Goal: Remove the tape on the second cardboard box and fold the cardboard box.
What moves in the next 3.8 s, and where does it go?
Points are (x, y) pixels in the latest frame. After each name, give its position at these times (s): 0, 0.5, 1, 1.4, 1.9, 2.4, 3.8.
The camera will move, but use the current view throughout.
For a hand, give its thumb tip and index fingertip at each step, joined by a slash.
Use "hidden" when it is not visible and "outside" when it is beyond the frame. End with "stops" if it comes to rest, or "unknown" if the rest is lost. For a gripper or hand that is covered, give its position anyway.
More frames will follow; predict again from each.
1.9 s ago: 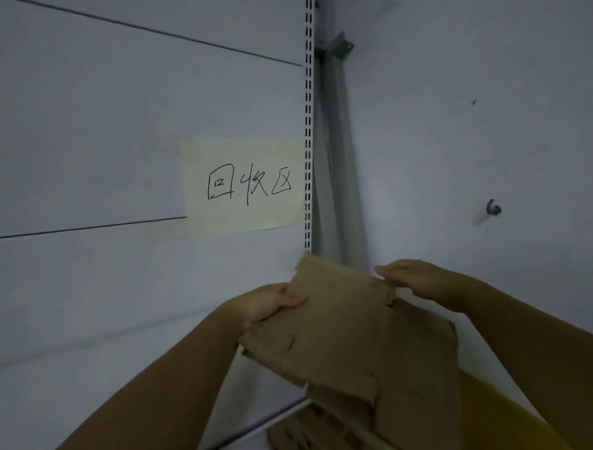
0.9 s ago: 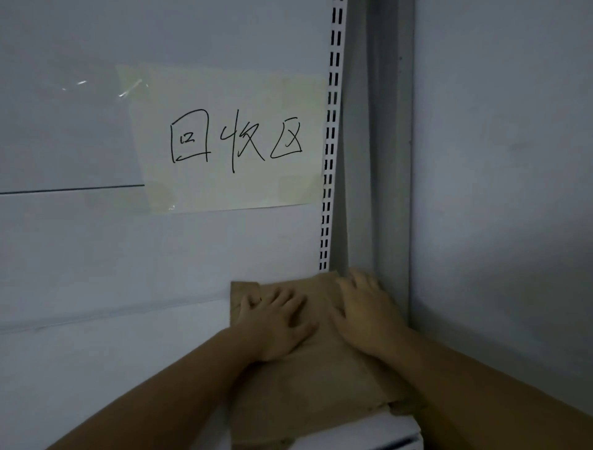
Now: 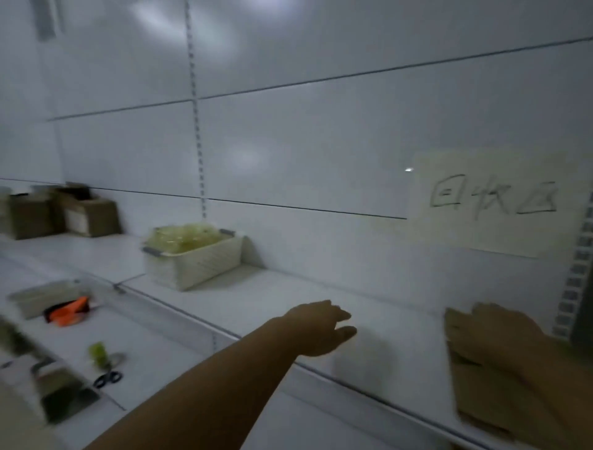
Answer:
cardboard box with white shipping label: (91, 217) (91, 217) (91, 217) (91, 217) (91, 217) (85, 217) (88, 232)
left hand: (354, 326)/(347, 307) (2, 318)/(7, 299) outside outside (20, 239)/(26, 234) (54, 232)/(63, 225) (77, 208)/(81, 203)
right hand: (482, 316)/(490, 313) (34, 359)/(43, 325) (2, 304)/(7, 289) (10, 273)/(17, 259) (45, 238)/(56, 229) (79, 206)/(87, 200) (81, 202)/(90, 209)

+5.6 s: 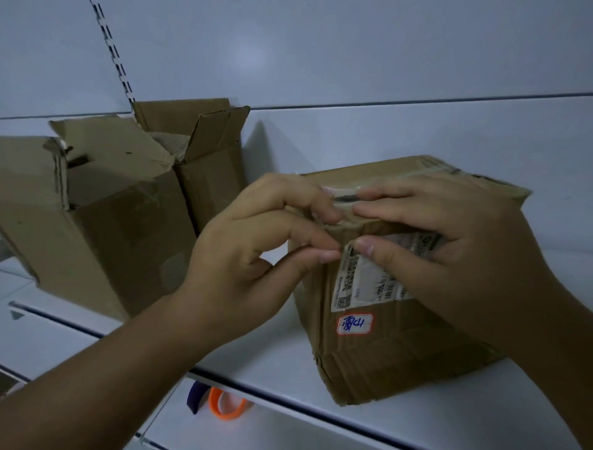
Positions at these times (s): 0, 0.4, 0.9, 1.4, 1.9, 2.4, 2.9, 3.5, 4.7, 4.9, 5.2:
cardboard box with white shipping label: (403, 292) (407, 268) (402, 268) (417, 312) (436, 287) (421, 273) (443, 278) (465, 273) (440, 252) (451, 253) (460, 255)
strip of clear packing tape: (341, 199) (324, 204) (294, 193) (380, 208) (388, 200) (366, 194) (369, 196) (374, 129) (518, 185) stops
left hand: (334, 242)/(345, 239) (330, 219)/(332, 213) (329, 222)/(302, 148) (380, 161)/(375, 206) (369, 167)/(411, 155) (396, 308)/(357, 276) (392, 255)/(372, 264) (354, 130)/(310, 138) (464, 269)/(490, 180) (518, 266)/(518, 186) (456, 206)/(454, 155)
right hand: (358, 228)/(349, 193) (365, 226)/(348, 205) (375, 215)/(347, 199) (397, 227)/(415, 225) (416, 228)/(424, 224) (408, 224)/(423, 226) (411, 227)/(410, 211) (446, 232)/(457, 245) outside outside (496, 324)/(548, 248)

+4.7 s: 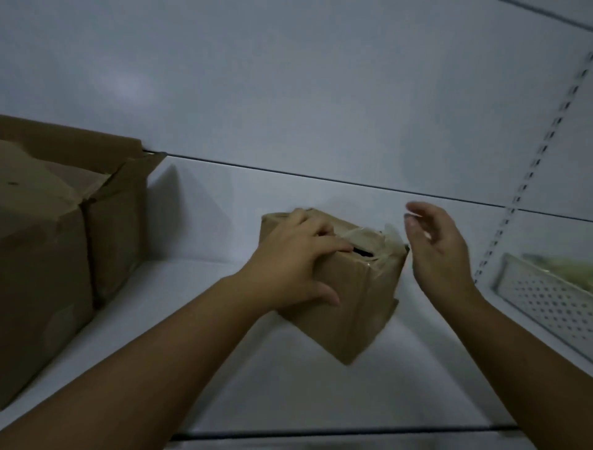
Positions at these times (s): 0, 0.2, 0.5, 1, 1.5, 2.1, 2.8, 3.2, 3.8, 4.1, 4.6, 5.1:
cardboard box with white shipping label: (335, 283) (344, 285) (357, 283) (354, 277) (363, 279) (359, 279) (327, 287) (344, 301) (314, 313) (265, 304) (291, 296) (298, 288)
strip of clear packing tape: (378, 241) (378, 241) (378, 241) (378, 241) (378, 241) (370, 247) (400, 233) (410, 207) (403, 181) (445, 225) (436, 266) (448, 273)
left hand: (347, 294)/(357, 236) (374, 289)/(370, 241) (340, 253)/(337, 219) (336, 258)/(336, 226) (340, 258)/(339, 227) (342, 256)/(340, 228) (423, 313)/(380, 258) (352, 286)/(371, 269) (337, 281)/(334, 262) (303, 265)/(311, 259) (364, 233)/(361, 229) (375, 236)/(380, 236)
right hand: (405, 219)/(402, 205) (421, 273)/(422, 259) (364, 329)/(385, 278) (373, 288)/(390, 297) (398, 310)/(404, 294) (407, 261)/(399, 270) (414, 205)/(411, 209) (440, 182)/(442, 178) (463, 168)/(430, 173) (484, 175)/(441, 192) (406, 253)/(406, 258) (434, 263)/(455, 254)

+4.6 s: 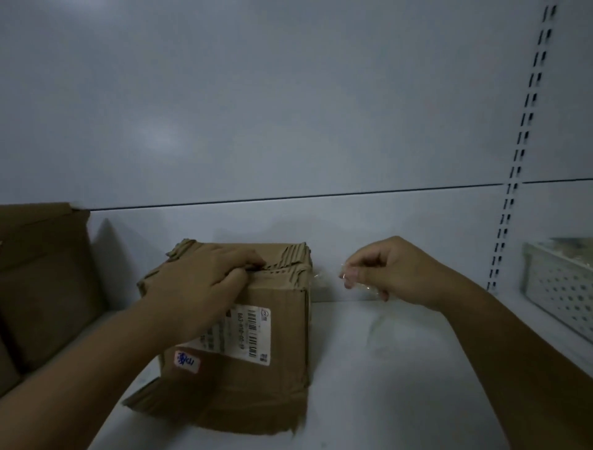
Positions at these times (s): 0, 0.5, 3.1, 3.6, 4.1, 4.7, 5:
cardboard box with white shipping label: (236, 334) (243, 324) hidden (305, 321) (276, 322) (294, 249) (279, 339)
strip of clear packing tape: (357, 288) (386, 288) outside hidden hidden hidden hidden
left hand: (247, 263)/(273, 253) (267, 262)/(296, 258) outside outside (246, 214)/(246, 221) (181, 319)/(181, 316) (191, 444)/(225, 379)
right hand: (343, 271)/(339, 278) (400, 275)/(418, 261) unknown

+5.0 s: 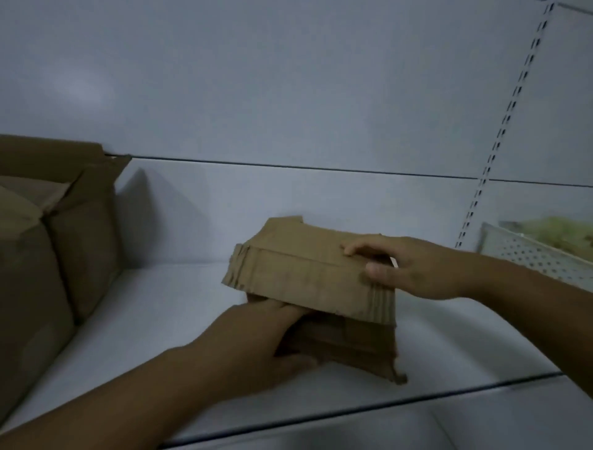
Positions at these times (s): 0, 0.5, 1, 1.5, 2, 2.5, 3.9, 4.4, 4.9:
cardboard box with white shipping label: (315, 292) (311, 294) (290, 312) (301, 312) (285, 316) (283, 315) (298, 328) (298, 329) (290, 318)
left hand: (320, 356)/(325, 312) (231, 278)/(225, 203) (188, 255)/(140, 296) (273, 313)/(276, 280) (246, 306)/(258, 279) (246, 316)/(258, 285) (257, 319)/(265, 284) (258, 319)/(268, 288) (232, 287)/(196, 273)
right hand: (358, 270)/(337, 257) (329, 286)/(328, 263) (249, 293)/(244, 291) (328, 308)/(317, 272) (312, 315)/(323, 298) (315, 302)/(360, 308) (330, 293)/(330, 278) (313, 302)/(329, 268) (340, 283)/(371, 273)

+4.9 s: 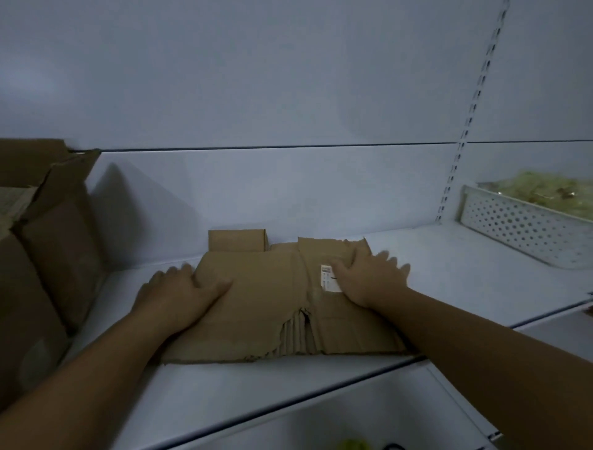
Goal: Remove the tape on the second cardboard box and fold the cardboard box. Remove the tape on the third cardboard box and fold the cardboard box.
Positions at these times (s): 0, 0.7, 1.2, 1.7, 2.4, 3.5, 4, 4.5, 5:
cardboard box with white shipping label: (287, 299) outside outside outside outside outside outside outside hidden
left hand: (228, 276)/(188, 267) (503, 218)/(476, 234) outside outside outside outside outside outside outside
right hand: (334, 259)/(362, 246) outside outside outside outside outside outside outside outside

